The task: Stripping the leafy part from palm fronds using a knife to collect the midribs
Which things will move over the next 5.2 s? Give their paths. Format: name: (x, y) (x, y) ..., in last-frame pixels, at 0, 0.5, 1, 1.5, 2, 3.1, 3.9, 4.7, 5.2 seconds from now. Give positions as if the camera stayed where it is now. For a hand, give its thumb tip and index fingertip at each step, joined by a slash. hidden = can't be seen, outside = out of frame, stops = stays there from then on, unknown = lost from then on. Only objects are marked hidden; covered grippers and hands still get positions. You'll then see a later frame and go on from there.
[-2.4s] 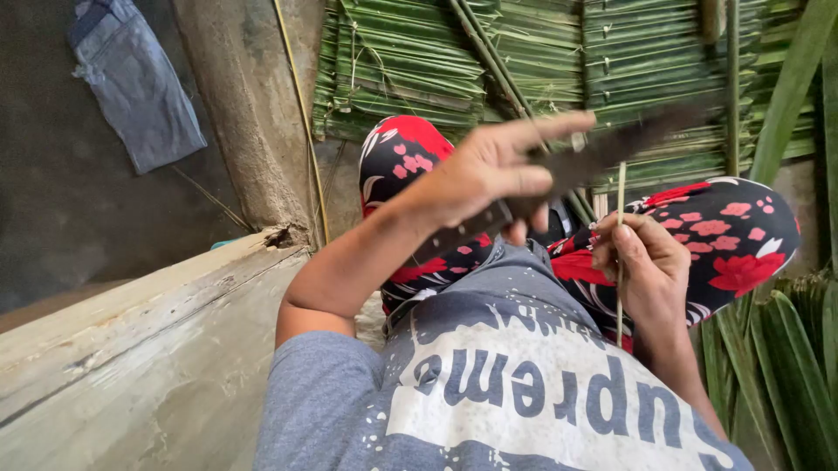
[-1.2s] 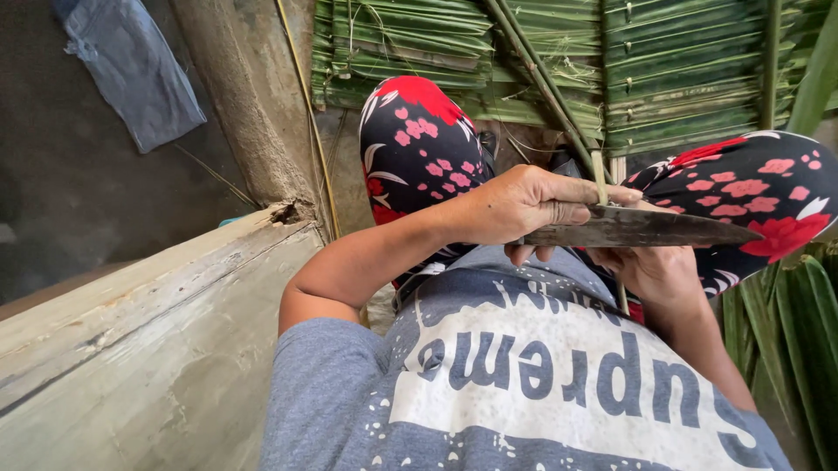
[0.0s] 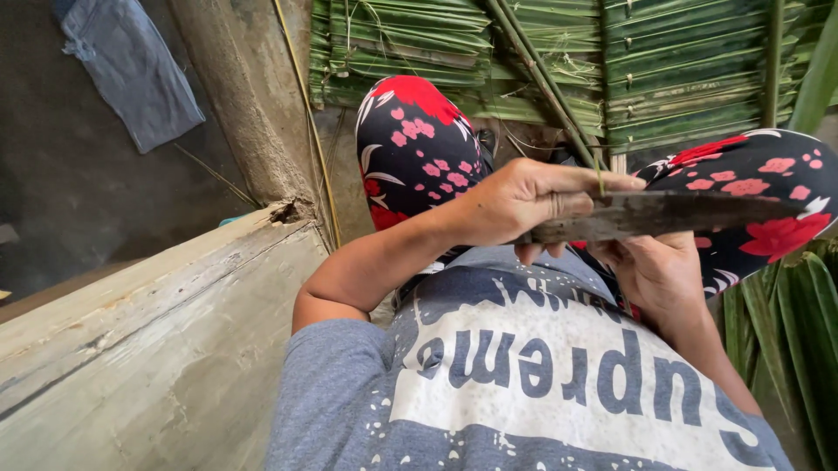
large dark-bladed knife: (622, 216) (582, 137) (597, 202) (521, 82) (589, 221) (589, 217) (600, 222) (608, 197) (606, 208)
thin green palm midrib strip: (613, 246) (631, 225) (621, 233) (633, 232) (622, 234) (609, 237) (626, 238) stops
left hand: (591, 204)/(632, 182) (547, 148)/(585, 95) (575, 202)/(616, 170) (503, 96)/(518, 19) (573, 218)/(619, 175) (578, 212)/(617, 187) (568, 227)/(627, 133) (564, 207)/(608, 166) (561, 216)/(612, 166)
right hand: (626, 222)/(621, 209) (641, 210)/(629, 195) (614, 214)/(615, 191) (635, 208)/(617, 196) (629, 214)/(630, 190) (606, 224)/(603, 191) (641, 210)/(619, 212) (631, 218)/(614, 234) (636, 221)/(615, 231)

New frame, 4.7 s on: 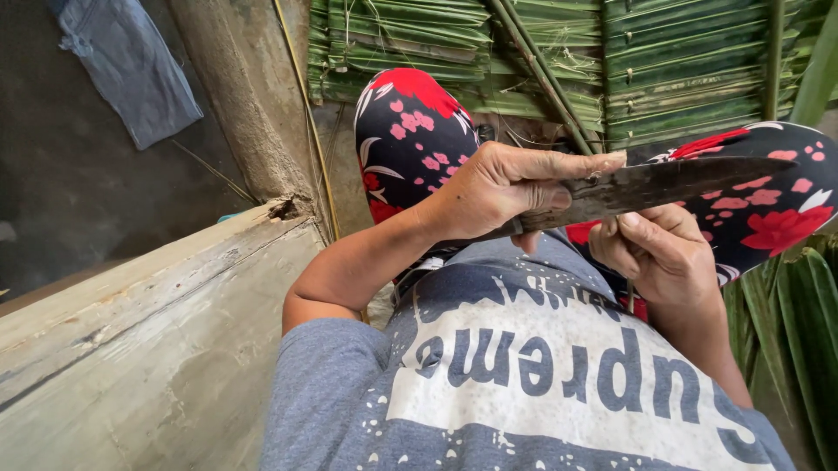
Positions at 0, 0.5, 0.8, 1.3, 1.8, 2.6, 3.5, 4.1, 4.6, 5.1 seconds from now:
large dark-bladed knife: (609, 194) (606, 204) (593, 152) (599, 214) (605, 204) (605, 189) (604, 209) (592, 174) (578, 160) (599, 180)
thin green palm midrib strip: (623, 235) (623, 234) (619, 236) (624, 231) (623, 231) (616, 233) (620, 234) (620, 227) (615, 219) (602, 217)
left hand: (564, 204)/(609, 162) (561, 212)/(612, 162) (546, 167)/(582, 115) (573, 226)/(617, 123) (573, 212)/(619, 140) (569, 202)/(616, 145) (570, 213)/(610, 180) (568, 185)/(611, 133) (556, 169)/(593, 110) (564, 186)/(602, 158)
right hand: (631, 215)/(615, 231) (636, 219)/(615, 228) (629, 223)/(617, 241) (630, 204)/(625, 200) (638, 206)/(637, 211) (625, 211)/(617, 212) (630, 205)/(613, 190) (643, 185)/(622, 161) (618, 190)/(606, 177) (607, 205)/(594, 203)

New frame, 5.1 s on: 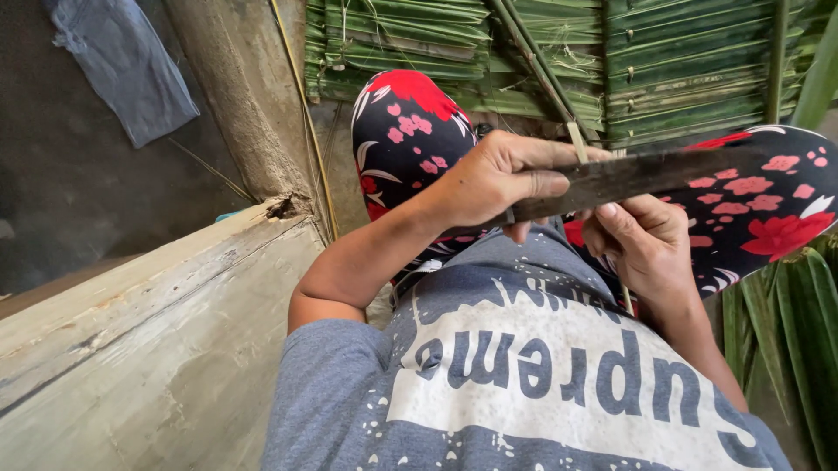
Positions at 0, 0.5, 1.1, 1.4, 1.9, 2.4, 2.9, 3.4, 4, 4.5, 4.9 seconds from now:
large dark-bladed knife: (600, 184) (519, 97) (591, 196) (533, 95) (587, 189) (578, 194) (563, 170) (576, 209) (574, 212) (573, 214) (575, 225)
thin green palm midrib strip: (602, 220) (608, 218) (610, 229) (621, 222) (625, 213) (621, 215) (619, 225) (604, 230) (611, 237) (622, 231) (618, 240)
left hand: (565, 190)/(603, 162) (510, 107)/(523, 19) (565, 196)/(601, 164) (517, 102)/(536, 49) (570, 195)/(567, 191) (568, 157)/(566, 87) (542, 178)/(571, 122) (567, 209)/(607, 172) (562, 208)/(596, 180) (556, 217)/(601, 160) (561, 227)/(603, 190)
right hand: (608, 208)/(595, 206) (617, 208)/(592, 211) (612, 216)/(607, 204) (631, 204)/(614, 194) (644, 191)/(634, 181) (628, 192)/(618, 182) (629, 199)/(620, 170) (606, 208)/(596, 186) (606, 213)/(595, 186) (631, 204)/(621, 212) (621, 219)/(617, 211)

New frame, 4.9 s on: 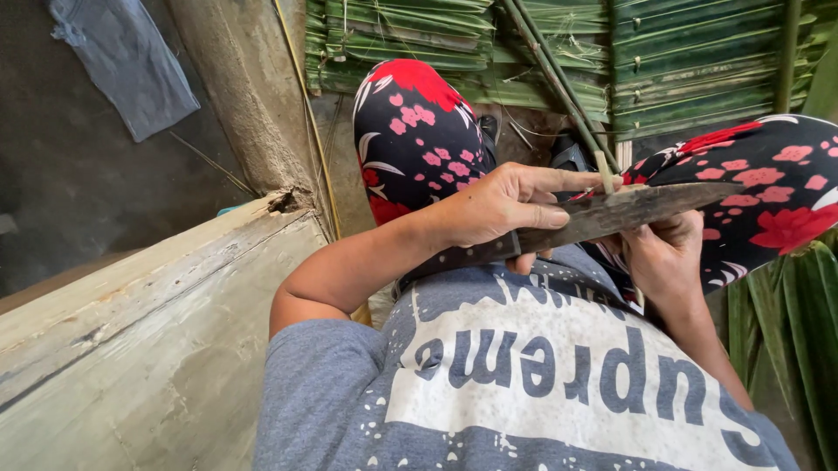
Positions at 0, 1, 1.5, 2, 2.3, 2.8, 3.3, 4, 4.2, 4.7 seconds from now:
large dark-bladed knife: (576, 221) (587, 226) (594, 220) (581, 214) (595, 221) (579, 214) (596, 213) (568, 142) (542, 107) (603, 91)
thin green palm midrib strip: (621, 235) (607, 242) (597, 243) (621, 233) (606, 244) (618, 231) (600, 236) (615, 196) (618, 193) (608, 202)
left hand: (562, 223)/(606, 185) (561, 226)/(597, 179) (572, 220)/(600, 164) (554, 210)/(583, 158) (574, 217)/(603, 162) (557, 209)/(583, 158) (567, 211)/(603, 159) (557, 131)/(572, 69) (536, 100)/(513, 22) (599, 150)/(605, 143)
right hand: (623, 213)/(619, 206) (595, 242)/(596, 210) (578, 222)/(577, 245) (617, 211)/(613, 243) (591, 213)/(587, 230) (610, 207)/(604, 232) (594, 229)/(601, 206) (611, 180)/(612, 152) (610, 180)/(623, 141) (603, 173)/(591, 160)

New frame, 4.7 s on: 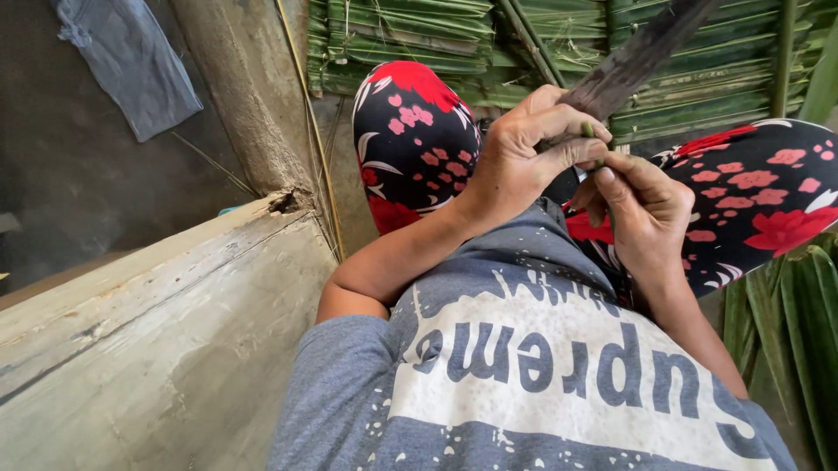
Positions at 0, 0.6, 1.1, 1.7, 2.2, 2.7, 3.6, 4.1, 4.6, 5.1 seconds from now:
large dark-bladed knife: (602, 92) (640, 115) (593, 86) (536, 108) (617, 12) stops
thin green palm midrib strip: (608, 203) (617, 217) (619, 218) (660, 187) (661, 164) (686, 156) (691, 118) (660, 137) (629, 154) (639, 163)
left hand: (599, 150)/(605, 143) (608, 173)/(619, 158) (591, 156)/(600, 141) (560, 107)/(565, 41) (694, 281)/(709, 271) (628, 206)/(615, 205) (684, 211)/(669, 216) outside outside (630, 17)/(639, 1)
right hand: (604, 174)/(591, 161) (615, 170)/(616, 148) (617, 182)/(589, 167) (653, 168)/(657, 137) (656, 179)/(660, 149) (702, 121)/(673, 117) outside (655, 11)/outside (623, 34)/outside (670, 19)/outside

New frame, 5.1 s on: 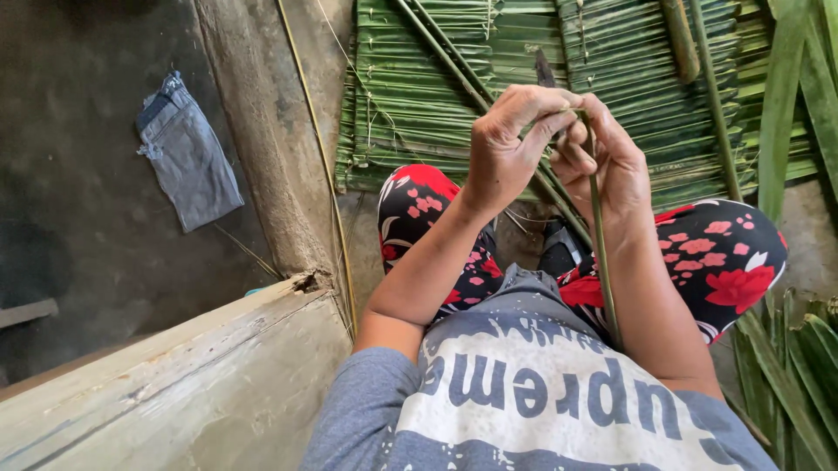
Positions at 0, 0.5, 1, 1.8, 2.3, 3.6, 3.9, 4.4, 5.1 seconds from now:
thin green palm midrib strip: (598, 222) (599, 238) (599, 247) (599, 256) (597, 256) (572, 219) (565, 212) (577, 222) (584, 217)
left hand: (569, 116)/(572, 106) (580, 149)/(584, 135) (586, 183)/(590, 176) (585, 199)/(582, 204) (580, 211)/(571, 222) (556, 156)/(551, 157) (545, 139)/(539, 141) (562, 156)/(558, 148) (562, 177)/(561, 165)
right hand: (606, 114)/(580, 99) (626, 106)/(593, 134) (622, 105)/(597, 152) (644, 110)/(610, 155) (632, 113)/(606, 163) (600, 112)/(543, 126) (547, 125)/(529, 114) (561, 115)/(550, 104) (584, 106)/(576, 90)

